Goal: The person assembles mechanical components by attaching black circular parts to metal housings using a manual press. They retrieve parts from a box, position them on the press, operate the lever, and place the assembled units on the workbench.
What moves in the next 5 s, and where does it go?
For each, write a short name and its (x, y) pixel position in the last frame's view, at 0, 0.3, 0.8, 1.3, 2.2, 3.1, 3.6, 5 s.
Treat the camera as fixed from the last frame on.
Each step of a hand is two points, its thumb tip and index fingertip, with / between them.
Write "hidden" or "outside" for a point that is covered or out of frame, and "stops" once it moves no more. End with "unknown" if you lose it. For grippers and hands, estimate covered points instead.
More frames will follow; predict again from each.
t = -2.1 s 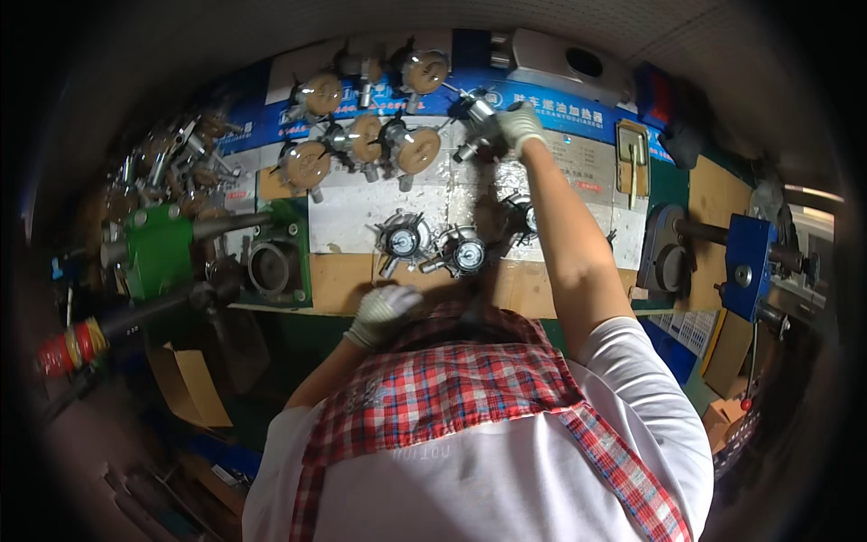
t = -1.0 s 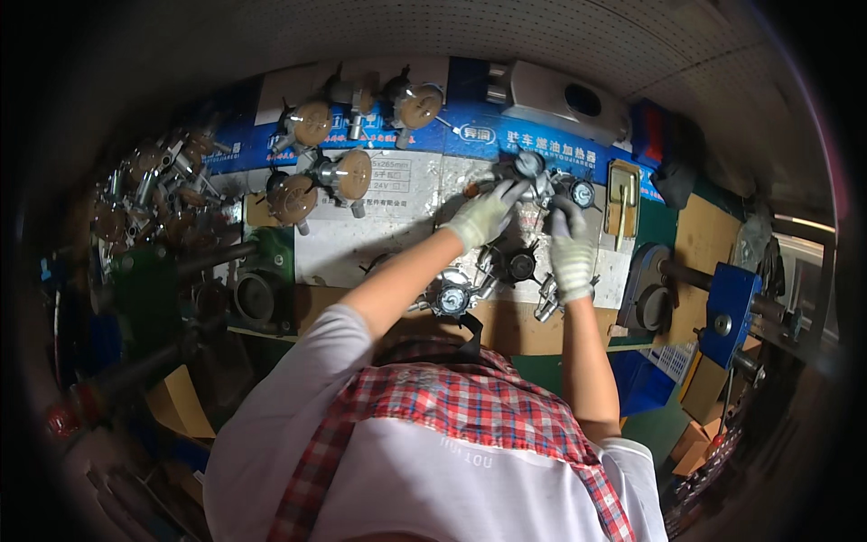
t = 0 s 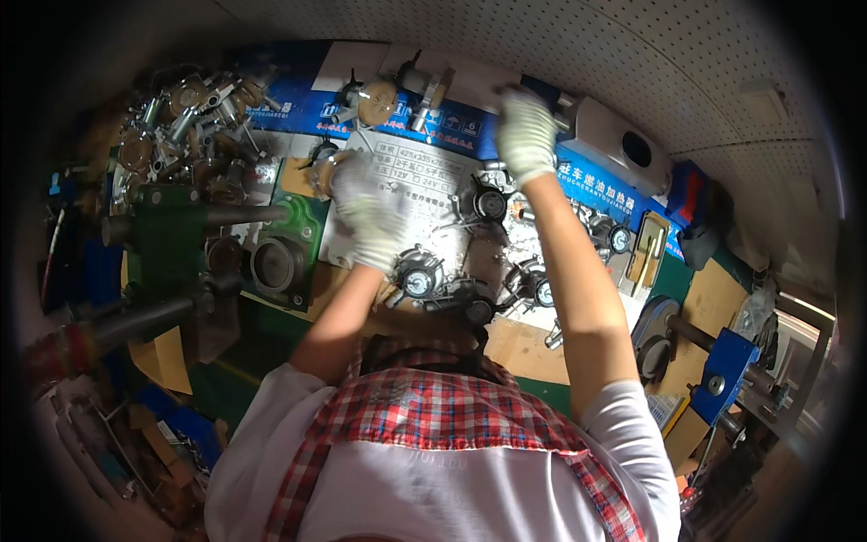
metal motor housing: (612, 237) (612, 237) (612, 237) (612, 237) (638, 249) (587, 333) (600, 372) hidden
metal motor housing: (538, 215) (541, 214) (545, 212) (580, 232) (580, 232) (580, 232) hidden hidden
metal motor housing: (522, 108) (538, 157) (538, 157) (538, 157) (538, 157) (538, 157) hidden hidden
metal motor housing: (329, 169) (352, 178) (418, 212) (418, 212) (418, 212) (418, 212) hidden hidden
metal motor housing: (371, 103) (371, 103) (367, 102) (453, 148) (453, 148) (453, 148) hidden hidden
metal motor housing: (423, 85) (420, 100) (495, 101) (495, 101) (495, 101) (495, 101) hidden hidden
metal motor housing: (558, 331) (558, 331) (558, 331) (588, 330) (574, 307) (574, 307) (574, 307) hidden
left hand: (412, 189)/(380, 158) (368, 198)/(359, 175) (373, 96)/(335, 82) (446, 213)/(414, 171) (376, 367)/(363, 340) (333, 431)/(322, 422) (403, 416)/(396, 406) (684, 420)/(687, 410)
right hand: (500, 117)/(502, 99) (435, 96)/(434, 86) (554, 201)/(548, 175) (612, 321)/(614, 301) (616, 240)/(620, 239) (594, 320)/(592, 318) (587, 443)/(585, 434) (682, 420)/(681, 417)

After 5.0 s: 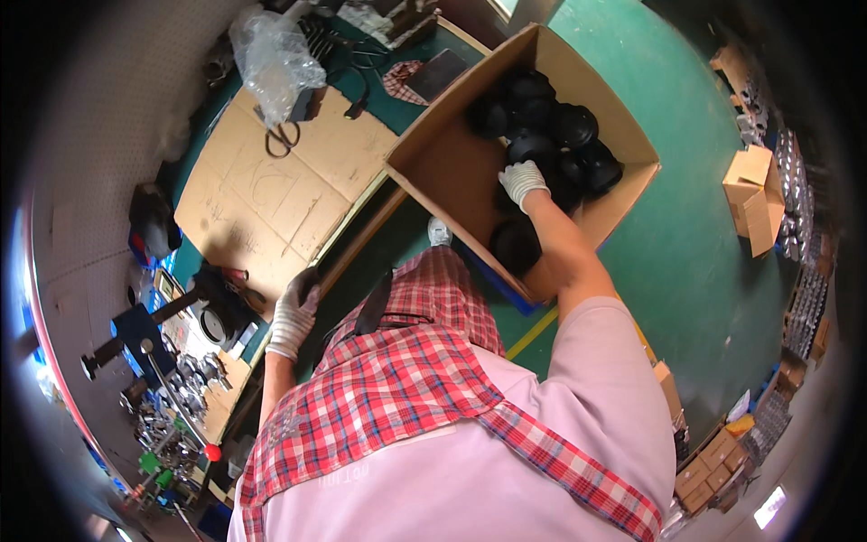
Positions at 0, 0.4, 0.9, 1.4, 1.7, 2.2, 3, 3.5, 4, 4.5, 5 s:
stack of black plastic impellers: hidden (446, 183) (435, 148) (468, 160) (434, 162) (443, 155) (431, 183) (433, 166) (461, 165) (438, 178) (447, 163)
left hand: (315, 288)/(312, 270) (452, 179)/(442, 157) (397, 118)/(437, 133) (435, 122)/(475, 138) (401, 122)/(446, 136) (415, 118)/(449, 127) (408, 136)/(439, 142) (403, 131)/(435, 138) (448, 164)/(454, 137) (442, 178)/(445, 152) (445, 168)/(451, 141)
right hand: (508, 179)/(507, 176) (467, 192)/(463, 166) (570, 116)/(580, 103) (488, 153)/(496, 128) (562, 112)/(559, 99) (550, 103)/(558, 86) (532, 106)/(546, 79) (559, 76)/(572, 64) (485, 137)/(499, 128) (538, 125)/(554, 123) (554, 158)/(569, 156)

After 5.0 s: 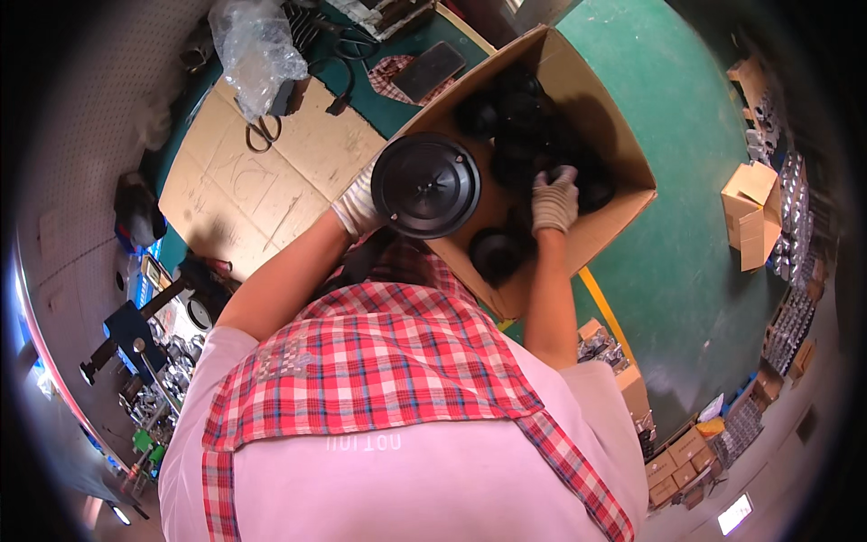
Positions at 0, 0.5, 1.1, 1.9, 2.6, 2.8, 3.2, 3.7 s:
stack of black plastic impellers: (425, 186) (449, 193) (471, 177) (392, 198) (445, 165) (418, 172) (376, 203) (354, 194)
left hand: (423, 192)/(431, 161) (435, 171)/(453, 154) (432, 151)/(461, 151) (369, 157)/(403, 158) (439, 151)/(465, 123) (405, 173)/(430, 142) (342, 169)/(372, 159) (298, 188)/(330, 171)
right hand: (544, 172)/(561, 171) (498, 239)/(514, 213) (498, 194)/(523, 169) (530, 117)/(546, 128) (472, 160)/(492, 107) (577, 106)/(585, 93) (517, 156)/(514, 130) (552, 93)/(547, 71)

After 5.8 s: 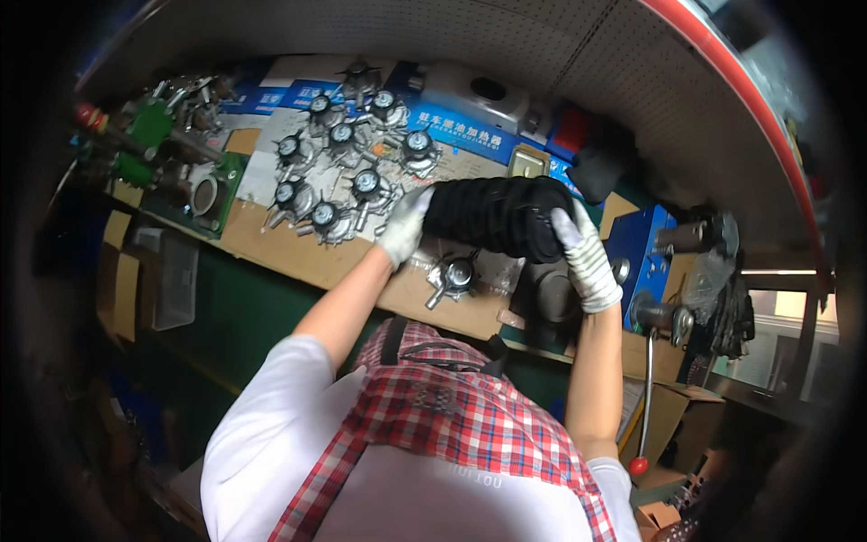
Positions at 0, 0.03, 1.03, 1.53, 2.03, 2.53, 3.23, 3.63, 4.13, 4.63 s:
metal motor housing: (457, 275) (457, 275) (457, 275) (457, 275) (459, 277) (453, 281) (421, 258) (413, 249) (401, 210) (357, 177)
stack of black plastic impellers: (494, 215) (506, 209) (494, 142) (487, 139) stops
black plastic impeller: (553, 220) (560, 209) (504, 118) (500, 112) stops
small pale brush: hidden hidden hidden (527, 184) (535, 180) (521, 175) (487, 198) (454, 221) (529, 188) hidden
left hand: (423, 202)/(429, 197) (442, 184)/(444, 181) (455, 194)/(451, 179) (434, 303)/(434, 261) (460, 303)/(462, 257) (450, 303)/(448, 261) (435, 270)/(404, 265) (427, 262)/(403, 257) (398, 218)/(405, 226) (356, 198)/(359, 187)
right hand: (545, 213)/(543, 194) (560, 207)/(558, 189) (517, 126)/(527, 131) (523, 201)/(534, 206) (529, 194)/(537, 196) (519, 183)/(527, 177) (488, 259)/(481, 234) (481, 240)/(473, 227) (527, 202)/(531, 211) (506, 138)/(526, 126)

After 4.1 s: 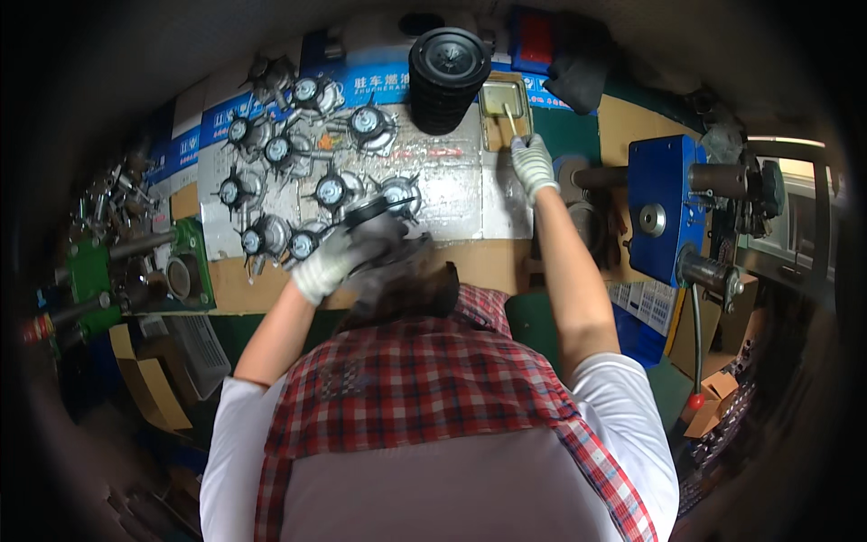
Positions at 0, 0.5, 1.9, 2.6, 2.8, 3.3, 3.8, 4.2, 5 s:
metal motor housing: (386, 247) (318, 216) (548, 286) (574, 237) (552, 222) (597, 253) (590, 253) (591, 251) (585, 241)
black plastic impeller: (450, 58) (450, 58) (583, 263) (571, 212) (556, 194) (608, 223) (602, 222) (598, 222) (593, 212)
small pale brush: (512, 122) hidden (515, 142) stops
left hand: (385, 241)/(396, 239) (327, 226)/(323, 208) (552, 292)/(532, 268) (569, 236)/(574, 192) (584, 242)/(578, 182) (599, 236)/(600, 188) (597, 236)/(595, 184) (592, 240)/(591, 188) (579, 219)/(562, 198)
right hand: (514, 136)/(520, 142) (471, 87)/(491, 62) (591, 253)/(585, 232) (575, 207)/(593, 182) (575, 196)/(588, 174) (707, 303)/(687, 275) (633, 303)/(633, 298) (626, 287)/(624, 290) (619, 297)/(626, 281)

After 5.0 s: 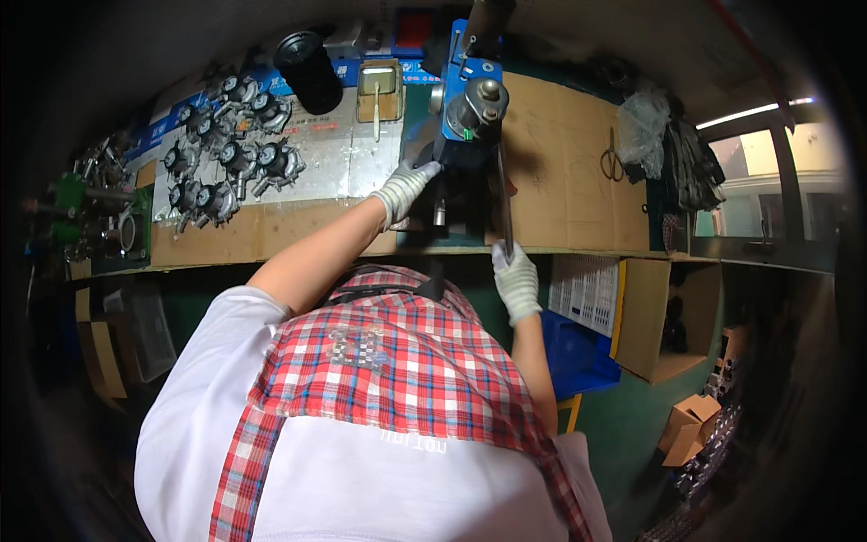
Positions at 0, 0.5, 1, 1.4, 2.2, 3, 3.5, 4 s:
metal motor housing: (444, 187) (415, 199) (327, 150) (283, 166) (569, 234) (551, 213) hidden hidden
metal motor housing: (276, 161) (276, 161) (276, 161) (276, 161) (280, 160) (327, 215) (335, 206) (303, 173)
black plastic impeller: (454, 159) (424, 182) (332, 206) (298, 227) (579, 228) hidden hidden hidden
small pale brush: (377, 111) (377, 111) (377, 111) (377, 111) (377, 111) (377, 111) (384, 102) (309, 123)
left hand: (436, 165)/(427, 154) (410, 176)/(397, 181) (271, 162)/(302, 165) (285, 191)/(305, 180) (284, 157)/(262, 136) (318, 244)/(294, 201) (335, 207)/(329, 179) (309, 176)/(311, 169)
right hand: (494, 247)/(509, 236) (490, 236)/(482, 229) (328, 220)/(357, 174) (321, 229)/(302, 204) (586, 219)/(581, 234) (430, 219)/(438, 216) (386, 118)/(399, 119) (338, 144)/(334, 132)

